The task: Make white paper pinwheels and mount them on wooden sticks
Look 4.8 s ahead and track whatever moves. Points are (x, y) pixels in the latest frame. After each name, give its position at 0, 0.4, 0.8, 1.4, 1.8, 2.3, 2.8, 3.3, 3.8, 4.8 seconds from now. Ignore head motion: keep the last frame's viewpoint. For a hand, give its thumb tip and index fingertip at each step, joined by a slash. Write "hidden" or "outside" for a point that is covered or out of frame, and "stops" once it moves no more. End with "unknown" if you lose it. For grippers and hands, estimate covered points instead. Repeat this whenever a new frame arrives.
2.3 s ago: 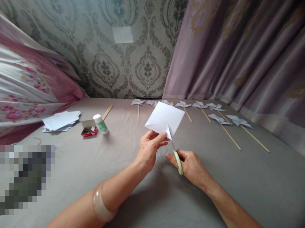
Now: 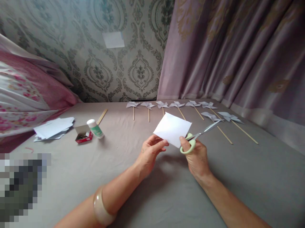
white paper square: (172, 129) (170, 129) (161, 123) (153, 119) (153, 120) (153, 121) (152, 120) (152, 120) (156, 122) (157, 122)
green-handled scissors: (194, 138) (197, 146) hidden hidden hidden hidden hidden hidden hidden hidden
left hand: (169, 141)/(167, 138) (172, 145)/(169, 141) (165, 138)/(161, 135) (161, 132)/(156, 129) (160, 134)/(157, 131) (160, 134)/(157, 130) (160, 133)/(156, 129) (160, 133)/(156, 130) (164, 136)/(160, 131) (163, 136)/(160, 131)
right hand: (179, 138)/(178, 141) (177, 140)/(176, 143) (174, 140)/(178, 150) (158, 159)/(168, 168) (157, 160)/(169, 168) (157, 159)/(170, 167) (158, 158)/(171, 167) (160, 157)/(173, 166) stops

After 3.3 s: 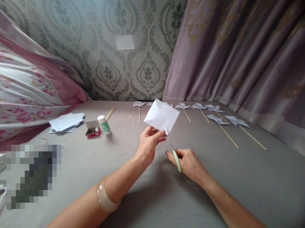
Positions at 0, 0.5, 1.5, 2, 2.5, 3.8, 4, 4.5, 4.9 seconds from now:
white paper square: (162, 117) (165, 119) (166, 119) (162, 124) (160, 129) (162, 139) stops
green-handled scissors: (173, 151) (175, 150) (175, 149) (174, 150) (173, 151) (229, 161) (231, 163) (230, 165) (229, 165)
left hand: (167, 131)/(163, 127) (171, 134)/(167, 128) (170, 133)/(166, 129) (156, 123)/(153, 124) (152, 126)/(150, 128) (158, 140)/(157, 145) (155, 140)/(152, 151) (110, 132)/(102, 131) (112, 125)/(109, 127)
right hand: (166, 153)/(178, 164) (165, 153)/(177, 163) (166, 152)/(179, 162) (167, 154)/(180, 162) (167, 158)/(181, 165) (224, 166)/(246, 171) (228, 169)/(248, 177) (233, 172)/(246, 176) (197, 155)/(203, 160)

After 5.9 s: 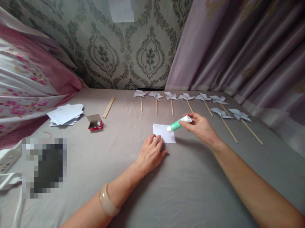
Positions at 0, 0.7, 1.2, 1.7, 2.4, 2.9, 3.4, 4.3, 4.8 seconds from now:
green and white glue stick: (178, 124) (165, 126) stops
right hand: (179, 121)/(182, 117) (165, 127)/(164, 120) (164, 128)/(161, 118) (163, 128)/(164, 120) (162, 126)/(166, 120) (165, 125)/(161, 120) (165, 126)/(160, 120) (166, 126)/(168, 122) (165, 126)/(162, 120)

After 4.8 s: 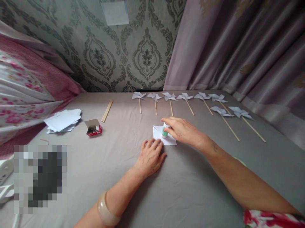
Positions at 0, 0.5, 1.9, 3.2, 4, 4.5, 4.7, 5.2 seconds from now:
green and white glue stick: (165, 130) (173, 126) (97, 135) (110, 124) stops
left hand: (165, 154)/(164, 144) (165, 154)/(164, 144) (103, 138)/(101, 136) (156, 143)/(158, 138) (157, 143)/(161, 141) (161, 141)/(162, 142) (162, 139)/(163, 142) (162, 137)/(163, 139)
right hand: (165, 128)/(162, 122) (175, 118)/(179, 125) (156, 158)/(151, 168) (175, 142)/(170, 142) (166, 146)/(165, 146) (168, 141)/(166, 144) (169, 140)/(166, 142) (168, 138)/(166, 140)

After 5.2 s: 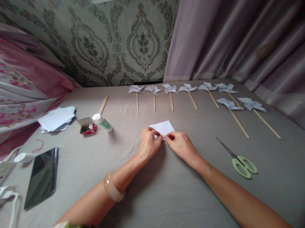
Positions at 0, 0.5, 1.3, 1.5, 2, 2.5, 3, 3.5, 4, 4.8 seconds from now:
left hand: (160, 135)/(161, 137) (161, 135)/(161, 137) (161, 134)/(161, 138) (160, 135)/(161, 138) (160, 135)/(161, 138) (156, 135)/(158, 136) (160, 139)/(161, 139) (164, 143)/(167, 143) (156, 137)/(160, 137) (158, 136)/(161, 132)
right hand: (166, 136)/(164, 139) (167, 136)/(165, 137) (170, 136)/(163, 136) (169, 136)/(163, 136) (168, 136)/(162, 136) (167, 135)/(163, 136) (172, 132)/(165, 130) (178, 132)/(176, 134) (173, 139)/(169, 138) (168, 139)/(166, 139)

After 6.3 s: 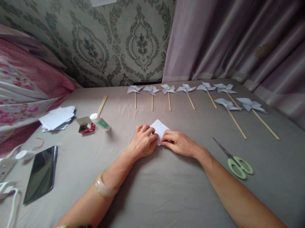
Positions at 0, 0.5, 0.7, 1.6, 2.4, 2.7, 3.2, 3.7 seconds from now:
left hand: (158, 139)/(158, 139) (158, 139)/(158, 139) (158, 139)/(158, 138) (158, 139)/(158, 140) (158, 140)/(158, 139) (157, 139)/(157, 140) (149, 128)/(151, 129) (146, 128)/(149, 129)
right hand: (162, 143)/(162, 146) (162, 135)/(161, 136) (162, 133)/(160, 134) (161, 134)/(158, 135) (160, 134)/(157, 135) (160, 135)/(157, 136) (159, 134)/(158, 137) (160, 132)/(159, 136)

